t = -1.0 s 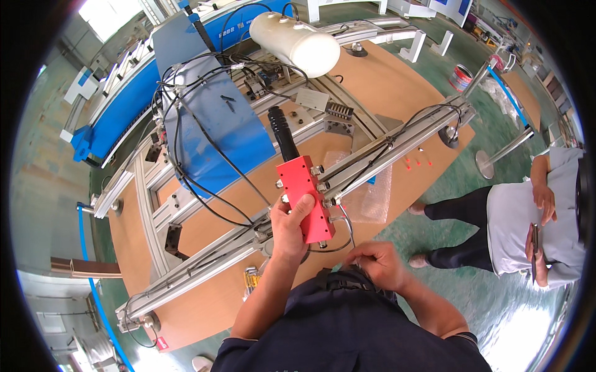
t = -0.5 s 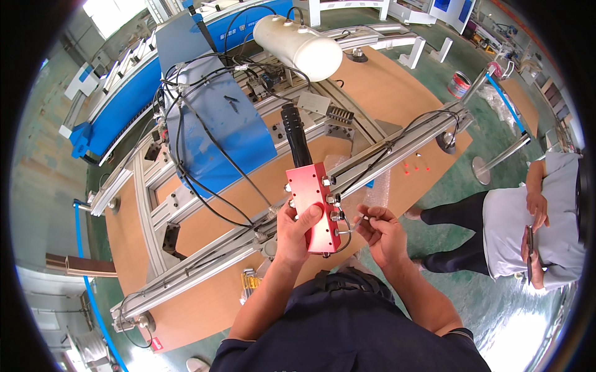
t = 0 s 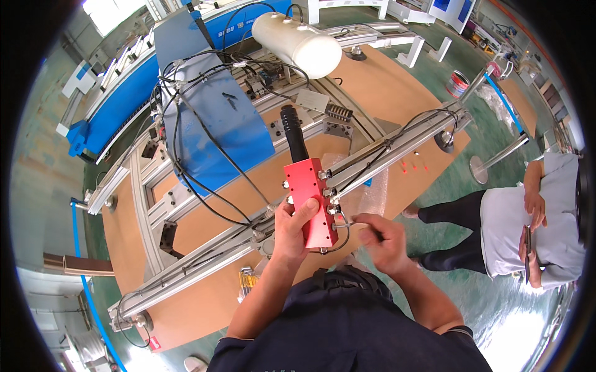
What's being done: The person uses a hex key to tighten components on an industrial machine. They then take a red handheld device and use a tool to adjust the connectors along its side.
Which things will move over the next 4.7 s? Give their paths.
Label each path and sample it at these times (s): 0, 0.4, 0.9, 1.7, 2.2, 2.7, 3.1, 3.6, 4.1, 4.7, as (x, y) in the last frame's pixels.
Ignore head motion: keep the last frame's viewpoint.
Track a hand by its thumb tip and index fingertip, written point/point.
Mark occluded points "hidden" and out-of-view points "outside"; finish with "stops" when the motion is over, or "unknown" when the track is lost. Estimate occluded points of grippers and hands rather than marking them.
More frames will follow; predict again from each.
red manifold block with black cylindrical handle: (308, 197) (312, 201) (322, 188) (314, 170) (310, 173) (314, 178) (313, 181) (323, 173) (333, 164) (331, 163)
metal hex key: (350, 224) (383, 219) (398, 211) (398, 186) stops
left hand: (313, 201)/(317, 193) (311, 201)/(320, 195) (327, 190)/(322, 185) (325, 172)/(313, 168) (320, 175)/(312, 167) (324, 180)/(312, 173) (324, 184)/(310, 178) (334, 180)/(318, 175) (347, 179)/(329, 173) (345, 182)/(328, 175)
right hand: (364, 231)/(358, 221) (391, 197)/(391, 197) (405, 193)/(405, 198) (378, 185)/(378, 184) (341, 181)/(343, 182) (345, 197)/(345, 198) (344, 201)/(341, 200) (348, 194)/(346, 201) (351, 189)/(348, 194) (350, 188)/(351, 194)

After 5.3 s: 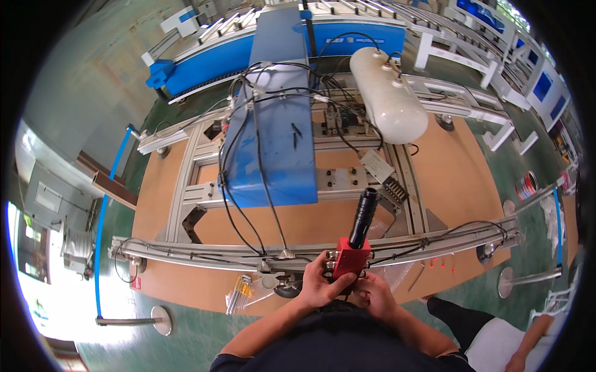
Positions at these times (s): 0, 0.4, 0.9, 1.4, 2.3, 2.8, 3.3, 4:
red manifold block with black cylindrical handle: (352, 258) (343, 260) (338, 255) (335, 251) (345, 251) (364, 250) (352, 274) (353, 224)
left hand: (353, 274)/(347, 259) (348, 274)/(340, 259) (344, 267)/(334, 257) (342, 258)/(334, 251) (345, 254)/(376, 271) (354, 268)/(380, 266) (350, 303)/(361, 285) (358, 252)/(349, 233)
right hand: (358, 277)/(355, 281) (350, 282)/(346, 283) (354, 279)/(349, 282) (355, 275)/(352, 275) (364, 248)/(348, 244) (376, 249)/(365, 243) (412, 288)/(412, 283) (400, 289)/(400, 281)

